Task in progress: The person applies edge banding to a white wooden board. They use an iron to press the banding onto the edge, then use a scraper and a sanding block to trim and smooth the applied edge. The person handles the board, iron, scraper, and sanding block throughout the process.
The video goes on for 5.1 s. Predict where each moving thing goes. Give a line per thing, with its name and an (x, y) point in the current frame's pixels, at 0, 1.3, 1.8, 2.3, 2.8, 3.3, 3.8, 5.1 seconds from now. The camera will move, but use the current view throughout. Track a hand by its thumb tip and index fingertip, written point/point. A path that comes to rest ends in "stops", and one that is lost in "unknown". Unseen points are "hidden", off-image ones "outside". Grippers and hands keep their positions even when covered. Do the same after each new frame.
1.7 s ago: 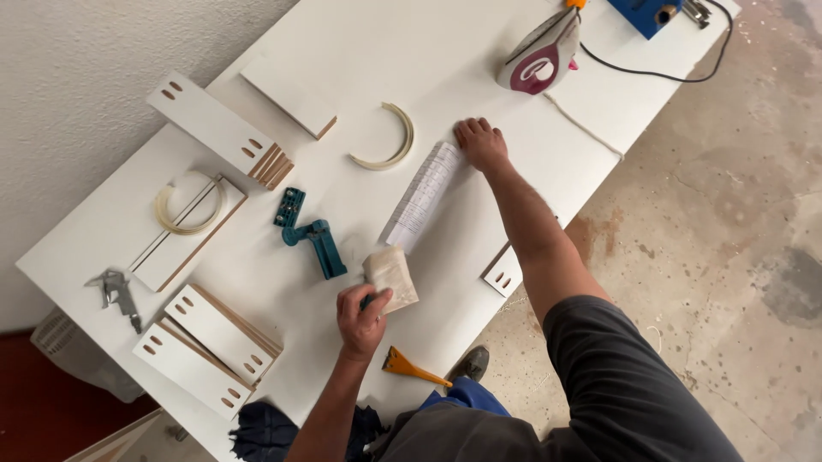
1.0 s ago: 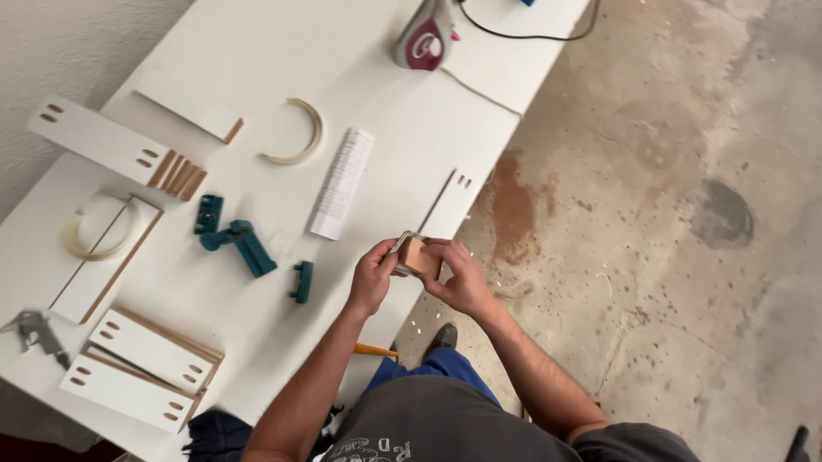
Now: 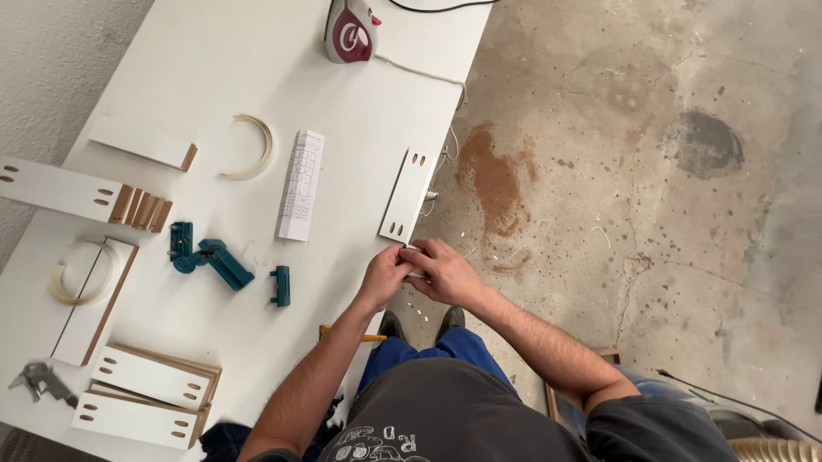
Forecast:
wooden sanding block with sandpaper: (411, 261) (424, 230) (443, 151) (441, 150) (438, 164) (436, 172) (429, 200) (436, 171)
left hand: (416, 261)/(416, 256) (415, 186)/(415, 169) stops
right hand: (411, 278)/(402, 254) (418, 240)/(425, 227) (436, 159)/(441, 148) (434, 159)/(439, 150) (432, 172)/(434, 163) (430, 180)/(433, 172) (424, 211)/(424, 203) (427, 177)/(429, 171)

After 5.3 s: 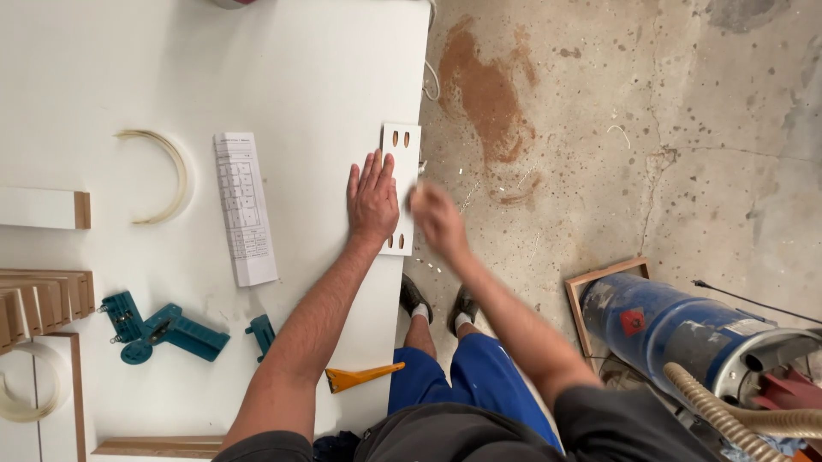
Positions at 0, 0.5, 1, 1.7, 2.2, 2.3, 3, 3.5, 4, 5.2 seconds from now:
wooden sanding block with sandpaper: (417, 198) (414, 205) (415, 209) (376, 315) stops
orange scraper: (360, 376) (360, 376) (360, 376) (354, 382) (410, 288) (405, 288) (404, 282) (414, 241) (418, 192) (493, 255)
left hand: (394, 178)/(391, 156) (392, 177)/(390, 155) (393, 180)/(390, 157) (394, 179)/(392, 157) (394, 179)/(391, 157) (394, 179)/(391, 156) (394, 179)/(391, 156) (392, 180)/(390, 157) (392, 181)/(392, 159) (418, 198)/(392, 165)
right hand: (418, 199)/(416, 191) (405, 219)/(404, 210) (410, 225)/(410, 217) (357, 382)/(358, 372) (410, 292)/(403, 292) (405, 289)/(399, 288) (404, 283)/(397, 280) (414, 239)/(406, 240) (419, 186)/(413, 188) (500, 268)/(496, 253)

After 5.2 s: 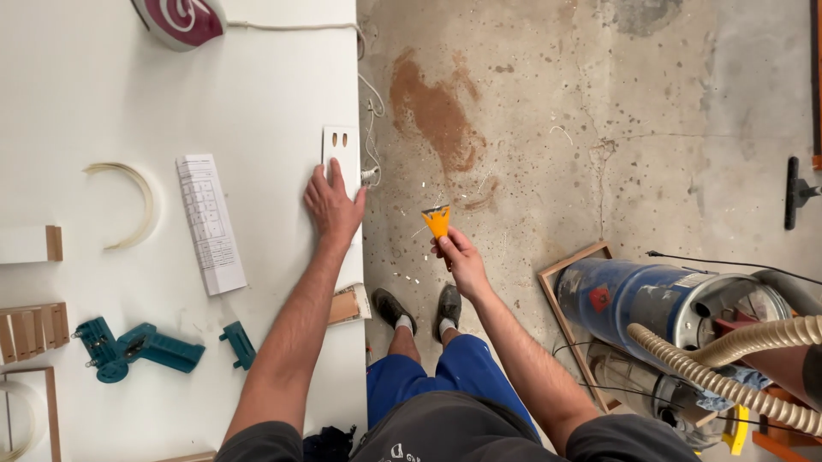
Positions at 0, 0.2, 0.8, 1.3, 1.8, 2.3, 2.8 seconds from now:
wooden sanding block with sandpaper: (347, 304) (347, 304) (347, 304) (347, 304) (335, 298) (370, 236) (370, 194)
orange scraper: (439, 231) (444, 240) (398, 328) (319, 375) (329, 366) stops
left hand: (363, 188)/(335, 160) (438, 220)/(434, 207) (440, 199)/(422, 206) (333, 193)/(328, 170) (339, 191)/(334, 168) (343, 193)/(341, 171) (343, 192)/(341, 170)
right hand: (444, 238)/(440, 227) (447, 246)/(441, 232) (396, 335)/(392, 319) (315, 377)/(315, 368) (341, 314)/(332, 300) (369, 252)/(367, 237) (366, 207)/(362, 192)

